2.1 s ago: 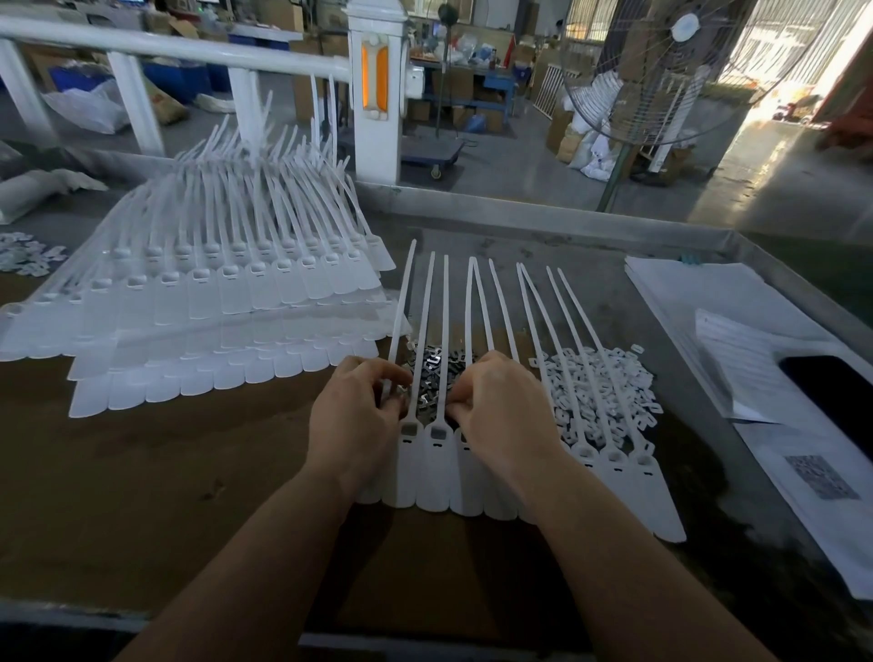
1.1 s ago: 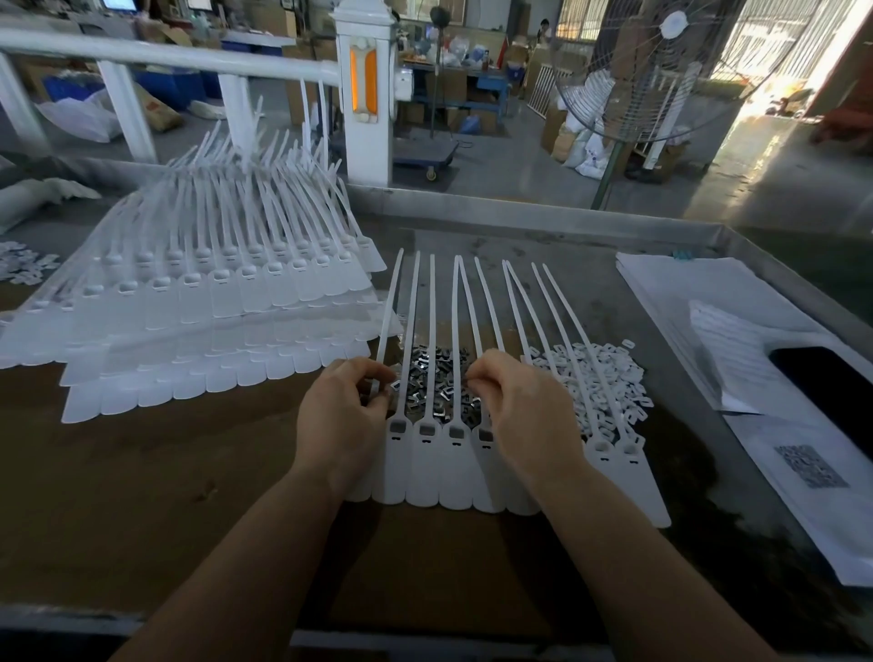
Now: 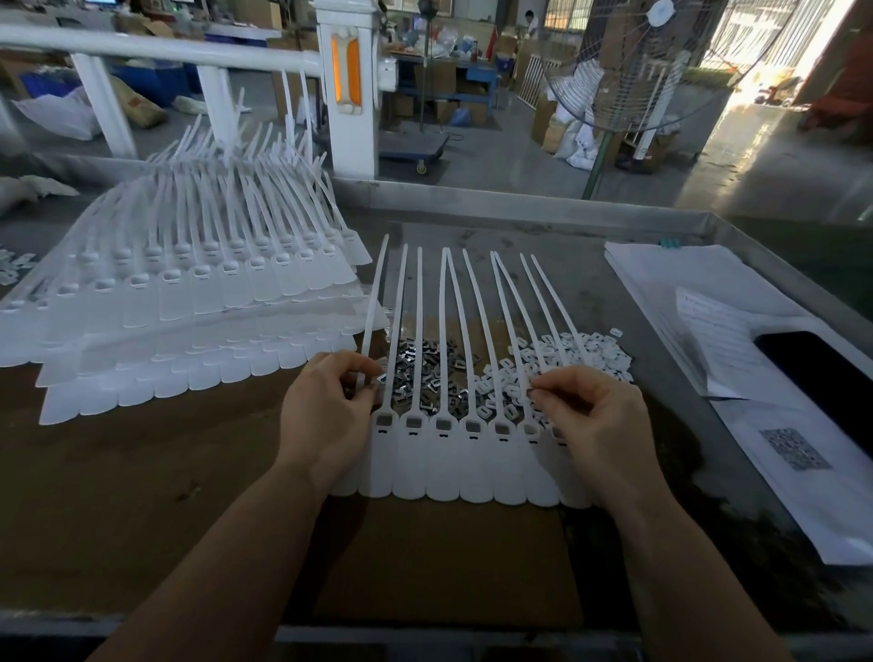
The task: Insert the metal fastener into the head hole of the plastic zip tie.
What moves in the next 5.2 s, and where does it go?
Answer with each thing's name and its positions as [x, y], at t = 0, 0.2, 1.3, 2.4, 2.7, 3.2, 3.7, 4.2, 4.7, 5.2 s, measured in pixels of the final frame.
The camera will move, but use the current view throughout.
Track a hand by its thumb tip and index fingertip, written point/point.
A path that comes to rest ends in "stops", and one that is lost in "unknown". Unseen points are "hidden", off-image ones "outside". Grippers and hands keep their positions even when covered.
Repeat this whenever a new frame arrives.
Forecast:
right hand: [529, 393]/[527, 382] [527, 405]/[526, 403] [527, 421]/[531, 420] [559, 421]/[532, 429] [560, 422]/[530, 430] [545, 407]/[520, 405] [559, 419]/[529, 437] [561, 420]/[531, 434] [508, 395]/[491, 390] [424, 377]/[421, 370]

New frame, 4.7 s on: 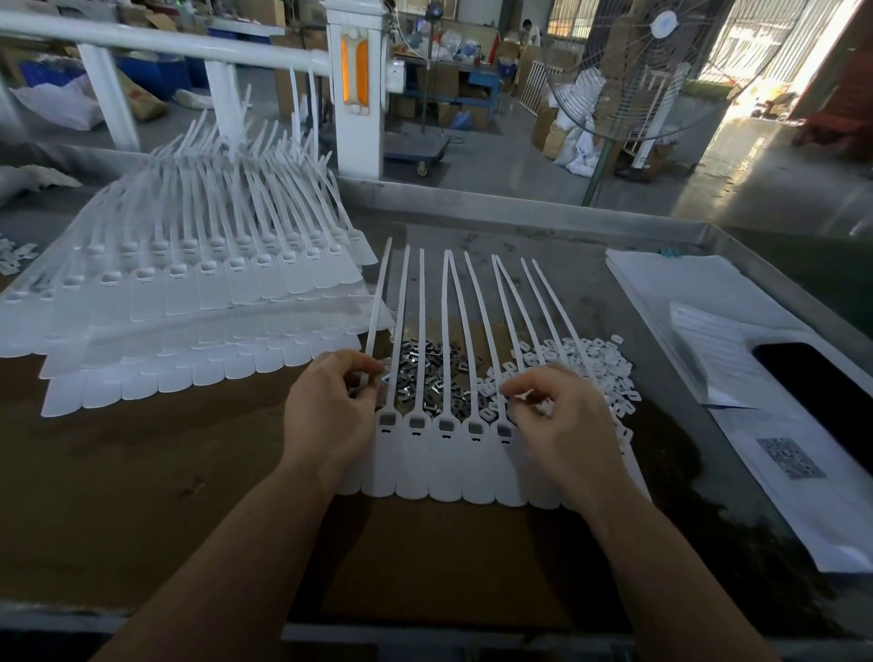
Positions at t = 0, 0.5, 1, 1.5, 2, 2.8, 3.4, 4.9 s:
strip of joined white zip ties: [475, 429] [473, 427] [472, 427] [473, 427] [473, 425] [473, 426] [473, 426] [455, 421]
small metal fastener: hidden hidden [447, 374] [505, 379] [522, 383] [567, 391] [562, 421] hidden
left hand: [372, 377]/[383, 362] [374, 375]/[383, 364] [374, 377]/[383, 364] [375, 377]/[384, 364] [375, 376]/[383, 361] [374, 374]/[383, 363] [374, 375]/[383, 363] [354, 367]/[366, 348]
right hand: [511, 397]/[494, 392] [427, 377]/[424, 371] [451, 358]/[446, 358] [508, 375]/[499, 368] [523, 385]/[516, 368] [567, 393]/[565, 385] [561, 420]/[561, 420] [450, 374]/[440, 366]

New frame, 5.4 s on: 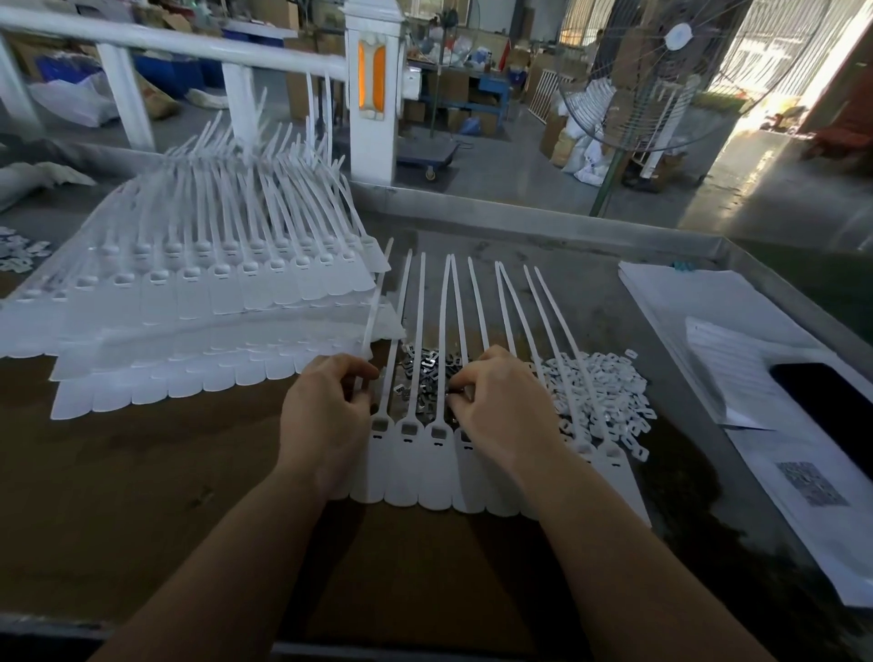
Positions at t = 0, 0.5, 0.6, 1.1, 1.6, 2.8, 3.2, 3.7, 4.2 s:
small metal fastener: hidden hidden hidden [595, 402] [590, 421] [585, 452] hidden hidden hidden
right hand: [444, 382]/[445, 366] [472, 362]/[471, 365] [492, 370]/[490, 374] [592, 406]/[586, 382] [590, 423]/[588, 416] [589, 453]/[590, 458] [588, 446]/[589, 451] [608, 437]/[591, 442] [534, 396]/[526, 390]

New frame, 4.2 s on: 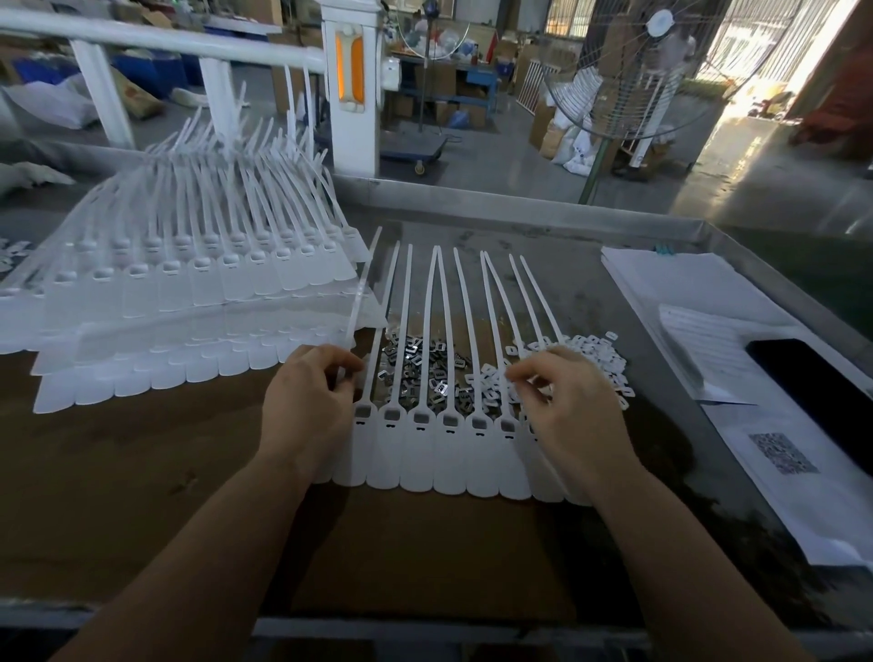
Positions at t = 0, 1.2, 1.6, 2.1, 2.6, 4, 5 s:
small metal fastener: hidden hidden [596, 394] [600, 397] [597, 406] [596, 429] hidden
right hand: [514, 378]/[507, 373] [529, 370]/[523, 368] [600, 390]/[597, 389] [600, 400]/[595, 377] [596, 405]/[598, 401] [599, 429]/[593, 429] [608, 431]/[589, 429]

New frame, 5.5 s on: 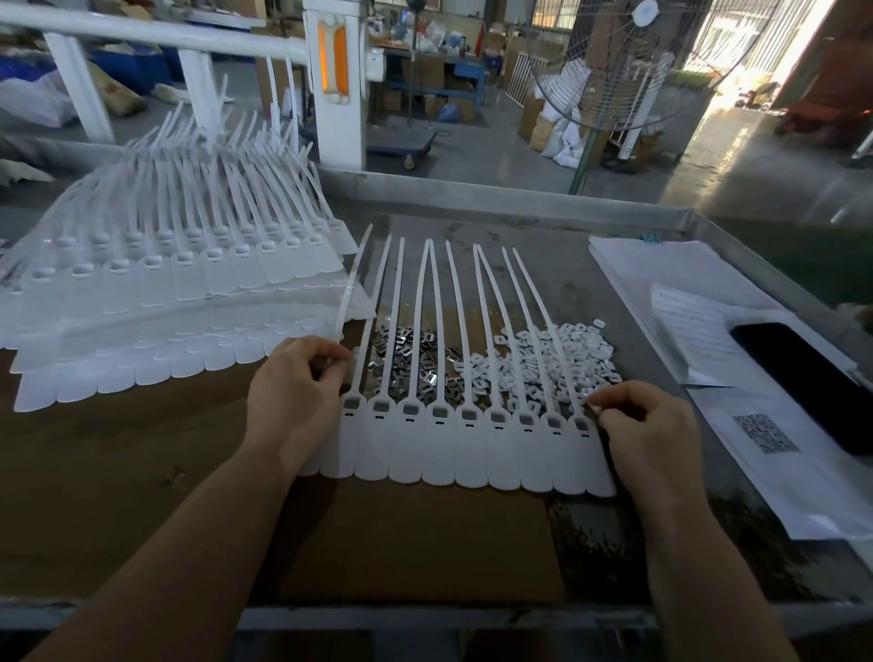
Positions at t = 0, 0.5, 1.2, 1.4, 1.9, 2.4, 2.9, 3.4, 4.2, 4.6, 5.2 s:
strip of joined white zip ties: [441, 412] [441, 413] [446, 407] [452, 408] [460, 409] stops
small white plastic cap: hidden hidden hidden [567, 363] [373, 389] hidden hidden hidden hidden hidden hidden
left hand: [336, 354]/[349, 347] [328, 355]/[345, 344] [332, 351]/[343, 328] [340, 357]/[346, 326] [340, 359]/[353, 335] [340, 366]/[348, 338] [343, 361]/[349, 338] [339, 360]/[347, 339] [335, 360]/[348, 339] [358, 366]/[352, 340] [356, 369]/[351, 346]
right hand: [604, 410]/[585, 399] [592, 383]/[589, 373] [595, 381]/[590, 372] [570, 362]/[563, 357] [376, 381]/[366, 373] [352, 380]/[330, 374] [346, 387]/[329, 383] [344, 388]/[334, 387] [348, 393]/[337, 382] [454, 342]/[444, 339] [463, 366]/[463, 357]

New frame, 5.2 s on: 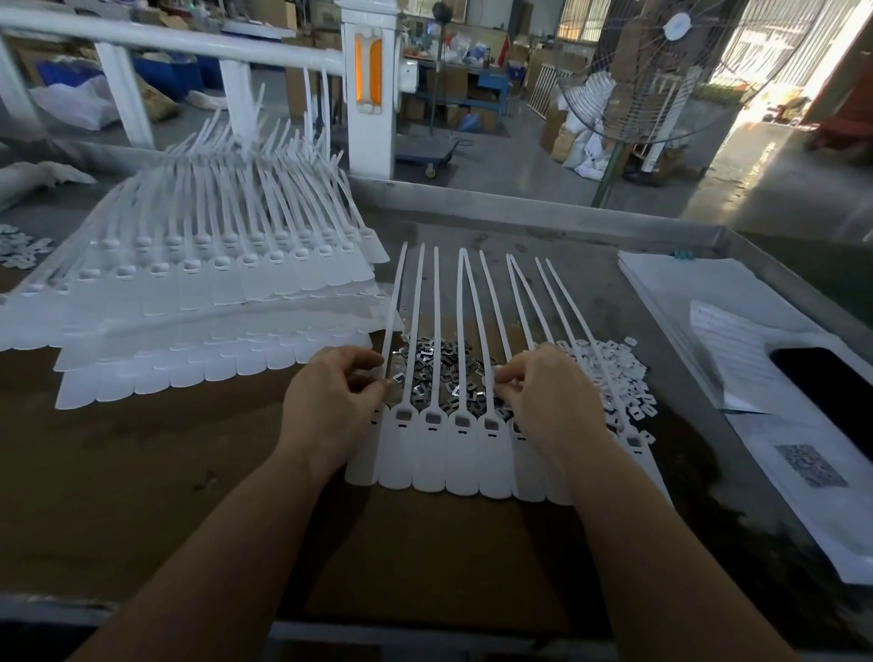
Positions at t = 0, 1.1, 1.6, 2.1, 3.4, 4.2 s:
right hand: [493, 377]/[491, 369] [405, 389]/[391, 390] [403, 389]/[391, 388] [401, 395]/[394, 391] [506, 373]/[501, 351] [501, 367]/[492, 347]

